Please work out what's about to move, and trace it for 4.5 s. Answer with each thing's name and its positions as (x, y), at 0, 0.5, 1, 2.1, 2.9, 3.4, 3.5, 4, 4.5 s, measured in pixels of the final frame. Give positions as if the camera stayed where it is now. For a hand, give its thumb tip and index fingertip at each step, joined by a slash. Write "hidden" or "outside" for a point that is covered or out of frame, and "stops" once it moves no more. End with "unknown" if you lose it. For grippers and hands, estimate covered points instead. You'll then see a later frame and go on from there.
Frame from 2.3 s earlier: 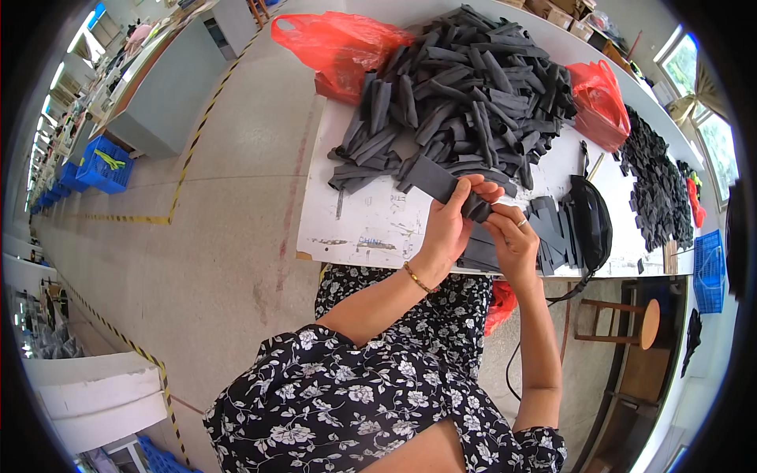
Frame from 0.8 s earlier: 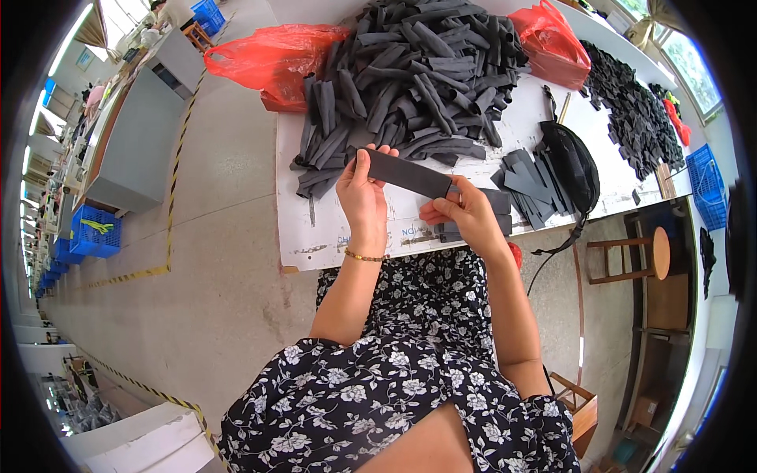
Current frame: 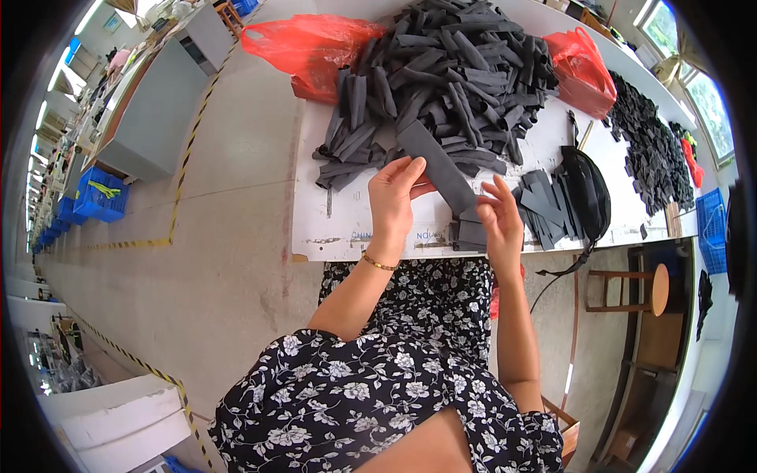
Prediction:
dark gray fabric sleeve: (438, 167) (449, 194) (466, 208) (434, 204) (488, 236) stops
dark gray fabric sleeve: hidden hidden hidden hidden hidden hidden (349, 145) (403, 157) (425, 168)
flat black insert strip: hidden hidden hidden hidden hidden (526, 198) (528, 201) (553, 173) (463, 205)
left hand: (420, 159)/(423, 161) (425, 165)/(425, 165) (433, 175)/(454, 160) (398, 152)/(408, 151) (312, 148)/(313, 145) (346, 134)/(340, 135) (361, 137)/(356, 137) (403, 154)/(410, 149) (431, 170)/(434, 164)
right hand: (480, 205)/(493, 179) (497, 204)/(498, 186) (465, 201)/(462, 204) (463, 219)/(460, 217) (517, 245)/(526, 229) (535, 211)/(542, 196) (534, 214)/(540, 203) (556, 181)/(555, 163) (456, 211)/(457, 201)

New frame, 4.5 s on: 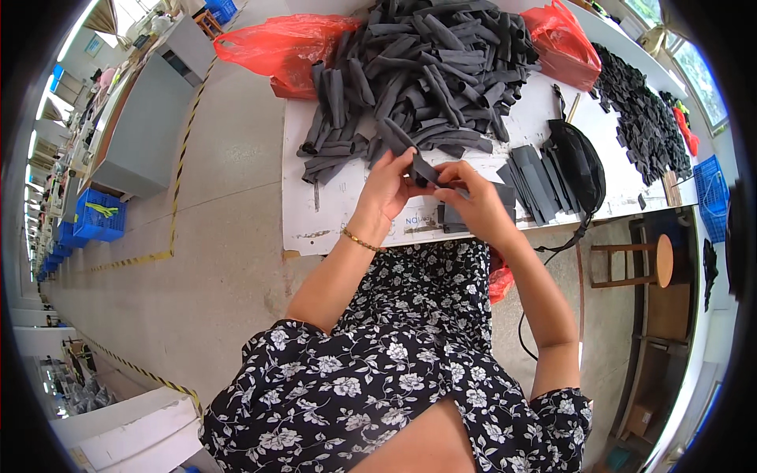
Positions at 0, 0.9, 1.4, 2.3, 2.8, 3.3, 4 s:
dark gray fabric sleeve: (407, 153) (405, 150) (410, 152) (392, 141) (401, 153) (403, 161) (408, 160)
flat black insert strip: (447, 186) (458, 166) (466, 171) (453, 175) (445, 191) hidden hidden
left hand: (413, 154)/(416, 148) (416, 154)/(417, 148) (419, 157)/(420, 148) (433, 158)/(407, 131) (424, 150)/(442, 154) (405, 140)/(426, 137) (414, 143)/(432, 140)
right hand: (440, 192)/(440, 182) (471, 181)/(463, 161) (476, 184)/(462, 164) (446, 185)/(455, 154) (447, 201)/(451, 179) (454, 200)/(457, 185) (453, 192)/(455, 185)

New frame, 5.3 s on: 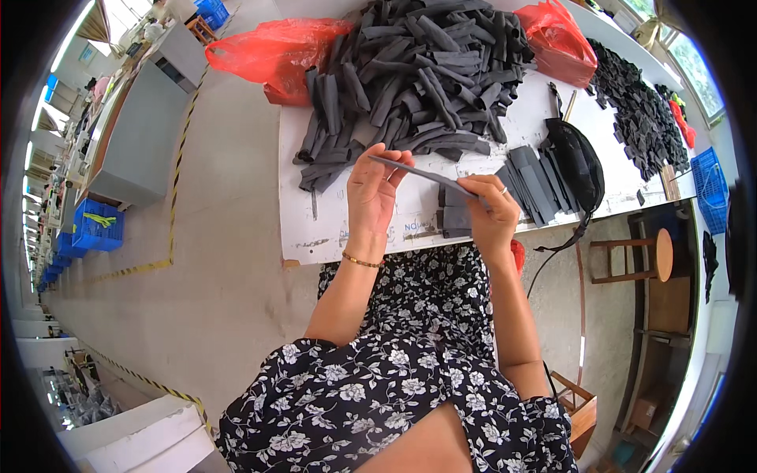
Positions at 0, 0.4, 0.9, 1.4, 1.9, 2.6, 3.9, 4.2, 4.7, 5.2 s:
dark gray fabric sleeve: (426, 175) (465, 181) (477, 192) (477, 192) (477, 192) (477, 192) (477, 192) (477, 192) hidden hidden
dark gray fabric sleeve: hidden hidden hidden hidden (308, 134) (403, 126) (394, 152) (402, 153) (367, 151) (389, 155)
flat black insert strip: hidden hidden hidden hidden (524, 181) hidden (455, 177) (472, 173) (446, 181) hidden
left hand: (375, 163)/(381, 146) (414, 170)/(418, 163) (283, 150)/(284, 146) (278, 127)/(277, 128) (304, 125)/(306, 132) (397, 124)/(396, 126) (399, 139)/(403, 143) (410, 143)/(414, 146) (425, 149)/(442, 143) (423, 146)/(440, 140)
right hand: (470, 194)/(464, 181) (484, 195)/(489, 203) (514, 198)/(527, 189) (545, 188)/(549, 186) (530, 195)/(530, 195) (460, 229)/(459, 226) (464, 192)/(458, 173) (474, 187)/(464, 166) (457, 205)/(466, 174) (447, 191)/(449, 179)

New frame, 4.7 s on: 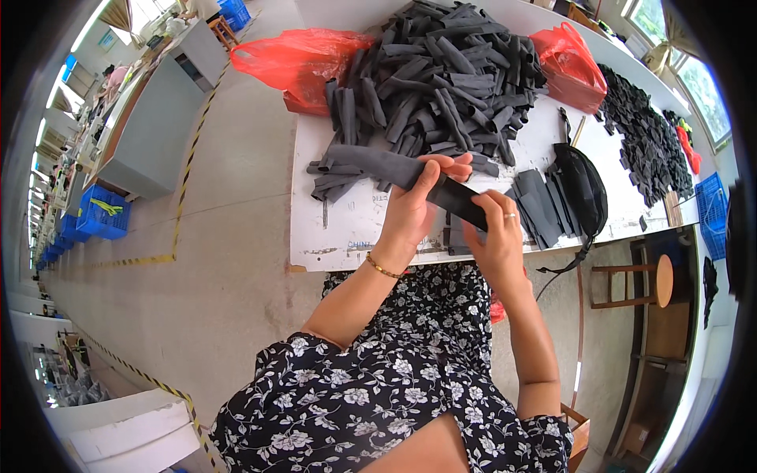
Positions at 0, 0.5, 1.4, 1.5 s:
dark gray fabric sleeve: (381, 164) (401, 170) (412, 173) (414, 173)
right hand: (463, 223)/(474, 193) (454, 209)/(457, 197) (461, 203)/(466, 197) (462, 203)/(466, 197)

